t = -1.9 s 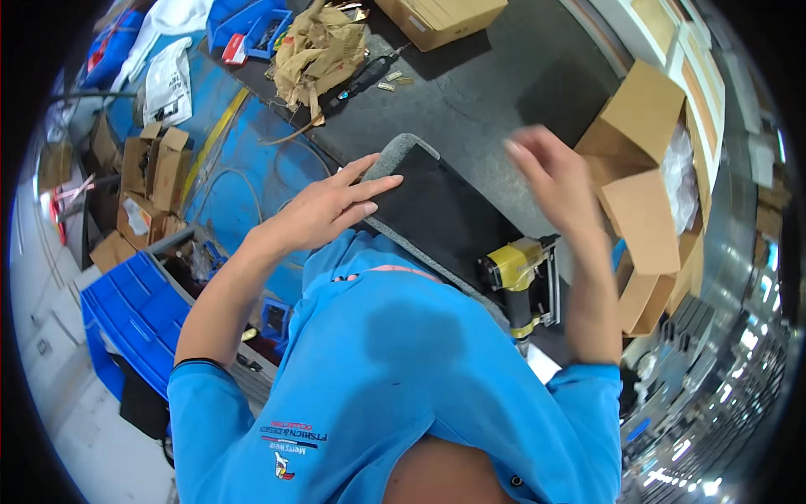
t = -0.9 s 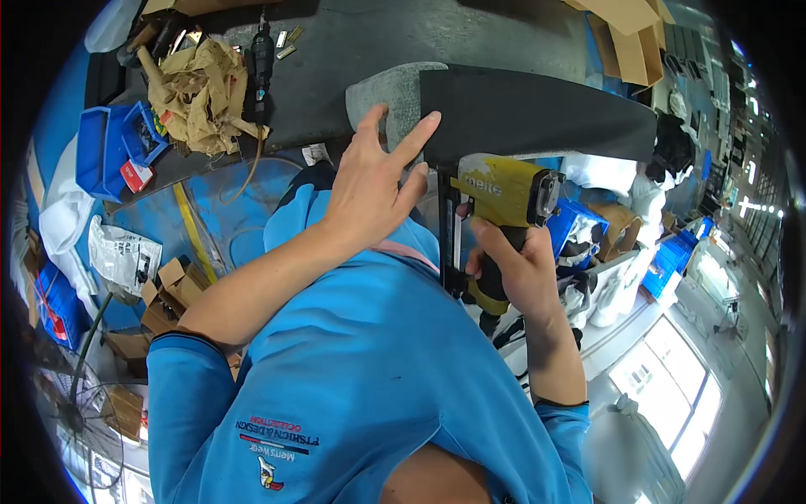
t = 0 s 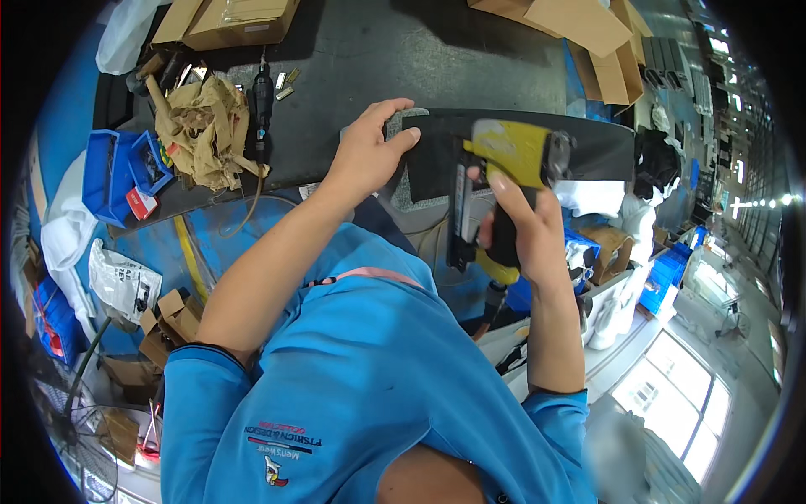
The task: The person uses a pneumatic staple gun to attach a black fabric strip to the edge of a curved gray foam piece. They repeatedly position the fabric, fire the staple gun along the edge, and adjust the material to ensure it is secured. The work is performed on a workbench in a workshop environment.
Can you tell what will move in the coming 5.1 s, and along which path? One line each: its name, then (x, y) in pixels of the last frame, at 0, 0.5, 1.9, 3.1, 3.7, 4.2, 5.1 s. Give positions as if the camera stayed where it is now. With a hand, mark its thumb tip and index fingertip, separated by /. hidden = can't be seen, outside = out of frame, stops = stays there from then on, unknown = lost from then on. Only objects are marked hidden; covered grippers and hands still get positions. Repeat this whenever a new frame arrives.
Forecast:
yellow pneumatic staple gun: (506, 174) (461, 151) (465, 145) (475, 200) (465, 223) (548, 216) (498, 184)
curved gray panel with black fabric: (485, 141) (528, 148) (467, 168) (475, 144) (483, 152) (500, 147) (503, 134)
left hand: (414, 134)/(410, 107) (405, 139)/(411, 106) (417, 156)/(383, 104) (403, 147)/(385, 106) (400, 151)/(385, 109) (408, 217)/(428, 158) (407, 215)/(431, 155)
right hand: (488, 179)/(477, 172) (437, 162)/(432, 169) (496, 164)/(453, 124) (501, 212)/(449, 171) (488, 226)/(448, 183) (532, 226)/(523, 222) (476, 195)/(471, 207)

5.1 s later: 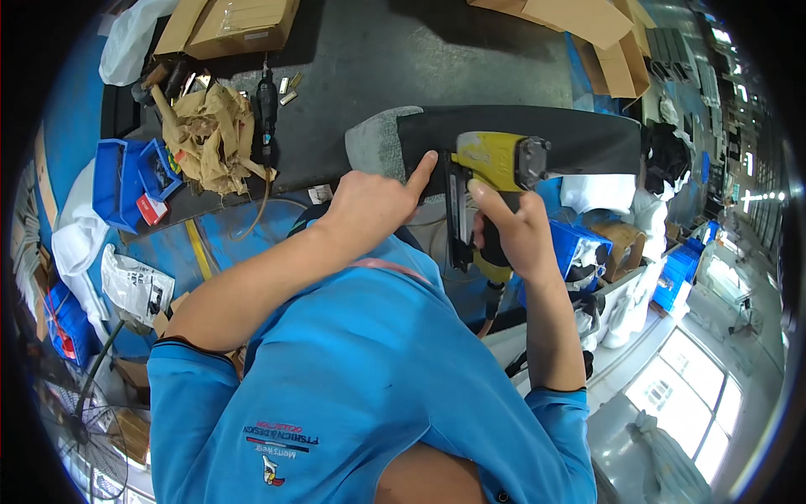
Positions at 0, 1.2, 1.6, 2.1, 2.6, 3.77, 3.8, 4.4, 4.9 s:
yellow pneumatic staple gun: (494, 179) (503, 205) (531, 263) (586, 258) (601, 244) (629, 150) stops
curved gray panel with black fabric: (501, 129) (491, 140) (519, 153) (558, 129) (579, 132) (595, 141) (595, 138) (590, 135) (579, 137)
left hand: (409, 214)/(430, 153) (398, 215)/(398, 132) (392, 153)/(397, 124) (609, 176)/(619, 164) (627, 138)/(627, 134) (615, 163)/(621, 152) (615, 162)/(621, 152) (616, 164)/(623, 156) (613, 171)/(619, 161)
right hand: (473, 191)/(470, 204) (480, 222)/(480, 225) (516, 288)/(524, 286) (581, 265)/(574, 263) (597, 245)/(593, 248) (620, 154)/(621, 154) stops

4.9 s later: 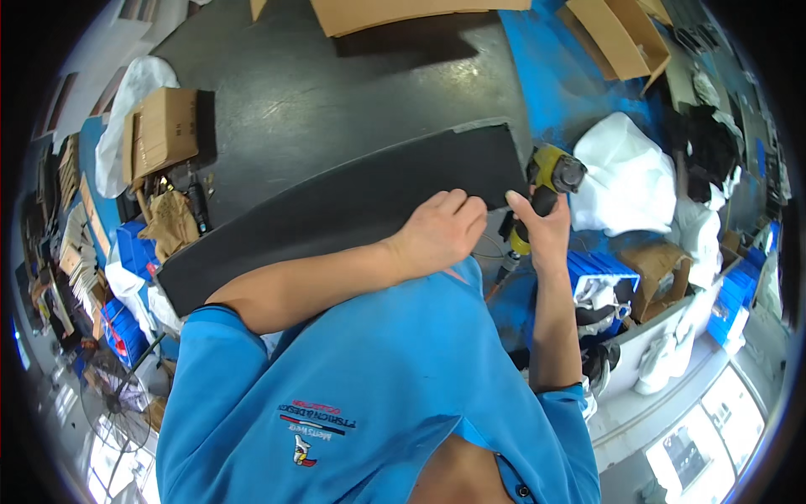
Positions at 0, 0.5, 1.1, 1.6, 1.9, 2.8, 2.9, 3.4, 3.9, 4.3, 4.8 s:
yellow pneumatic staple gun: (548, 180) (547, 181) (563, 247) (553, 247) (524, 254) (606, 219) (596, 205) (564, 153) (566, 166) (578, 187) (561, 194)
curved gray panel with black fabric: (346, 208) (342, 192) (360, 191) (355, 192) (353, 180) (343, 212) (344, 217) (337, 214) (335, 209) stops
left hand: (466, 230)/(480, 210) (472, 212)/(496, 194) (475, 215)/(503, 202) (479, 210)/(510, 180) (467, 220)/(513, 173) (492, 206)/(503, 146) (504, 186)/(483, 126) (512, 172)/(471, 114) (514, 186)/(472, 111) (509, 200)/(471, 109) unknown
right hand: (509, 194)/(530, 187) (511, 192)/(529, 186) (538, 264)/(541, 266) (529, 262)/(529, 264) (502, 276)/(502, 278) (593, 242)/(593, 212) (595, 223)/(584, 174) (578, 173)/(539, 133) (581, 186)/(542, 148) (601, 203)/(552, 166) (591, 205)/(546, 170)

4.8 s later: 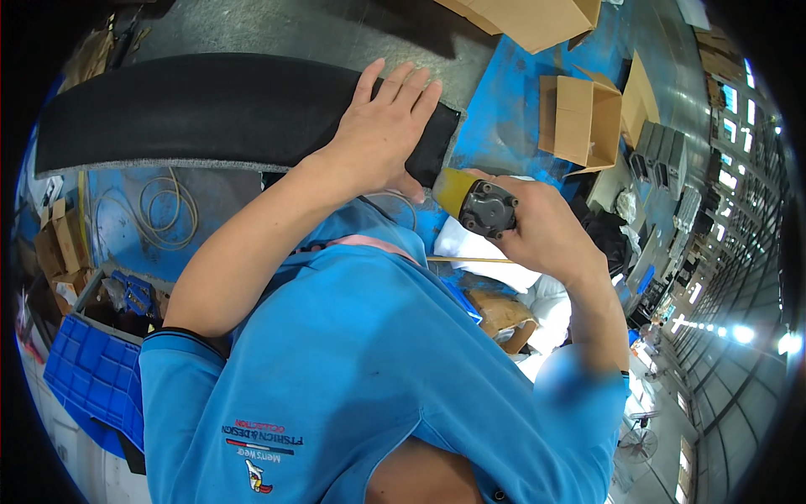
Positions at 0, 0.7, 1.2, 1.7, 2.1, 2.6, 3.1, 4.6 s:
yellow pneumatic staple gun: (474, 203) (520, 213) (529, 217) (503, 201) (492, 233) hidden hidden hidden
right hand: (499, 227)/(471, 174) (498, 219)/(498, 218) (563, 225)/(510, 213) (533, 181)/(503, 185) (542, 227)/(532, 207) (340, 88)/(364, 75) (168, 55)/(197, 44) (150, 167)/(179, 162)

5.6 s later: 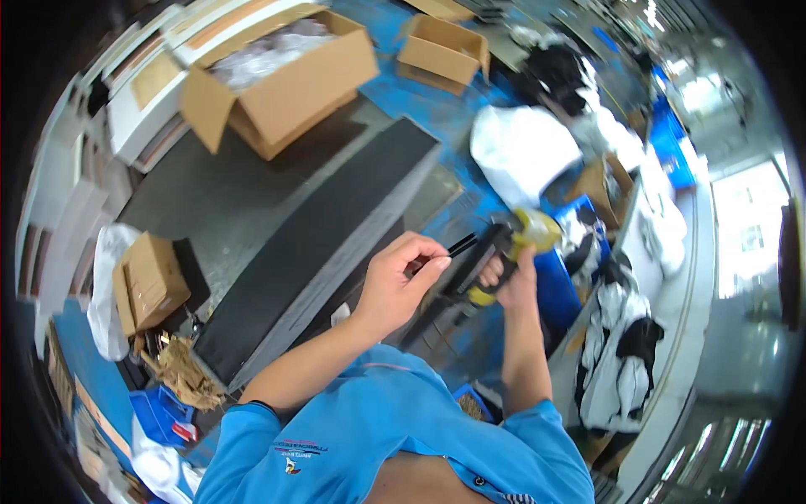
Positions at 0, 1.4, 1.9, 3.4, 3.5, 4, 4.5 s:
yellow pneumatic staple gun: (504, 252) (457, 116) (448, 119) (463, 147) (462, 146) (436, 131) (445, 139)
curved gray panel with black fabric: (315, 246) (329, 258) stops
left hand: (437, 263)/(437, 259) (406, 159)/(372, 148) (407, 159)/(374, 147) (421, 183)/(407, 149) (422, 185)/(407, 152) (413, 183)/(408, 155) (423, 178)/(409, 151)
right hand: (526, 243)/(493, 241) (469, 127)/(446, 119) (464, 116)/(433, 120) (453, 158)/(456, 163) (453, 157)/(456, 161) (429, 142)/(437, 150) (440, 153)/(444, 158)

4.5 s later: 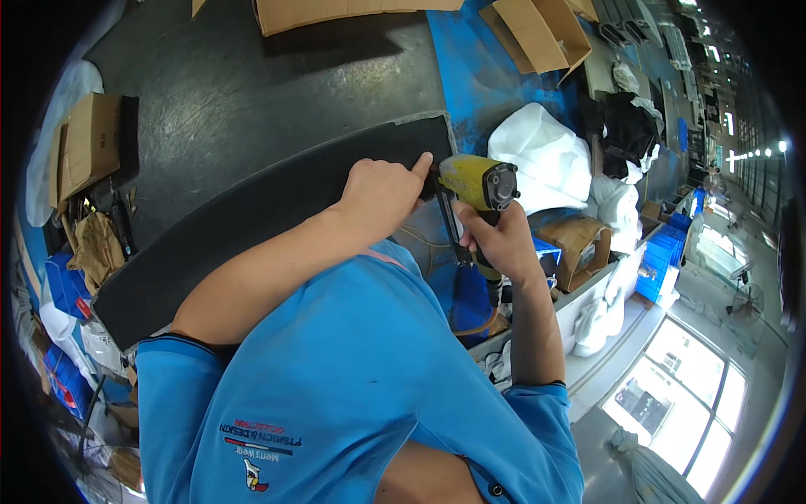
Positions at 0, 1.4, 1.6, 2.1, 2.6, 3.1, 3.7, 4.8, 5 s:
yellow pneumatic staple gun: (476, 192) (488, 172) (476, 161) (470, 158) (448, 167) (398, 183) (325, 216) (247, 244) (244, 253)
curved gray panel with black fabric: (267, 210) (274, 224) (271, 226) (281, 221) (277, 224) (263, 236) (235, 238) (210, 258) (193, 259)
left hand: (416, 206)/(424, 156) (284, 174)/(287, 161) (280, 178)/(287, 166) (276, 180)/(284, 167) (279, 180)/(285, 167) (279, 180)/(287, 166) (214, 220)/(221, 201) (150, 261)/(154, 245) (154, 261)/(159, 242)
right hand: (457, 208)/(457, 211) (465, 176)/(463, 179) (454, 165)/(454, 168) (446, 165)/(447, 174) (421, 180)/(424, 184) (370, 202)/(373, 206) (297, 236)/(303, 242) (228, 265)/(239, 268) (225, 268)/(236, 269)

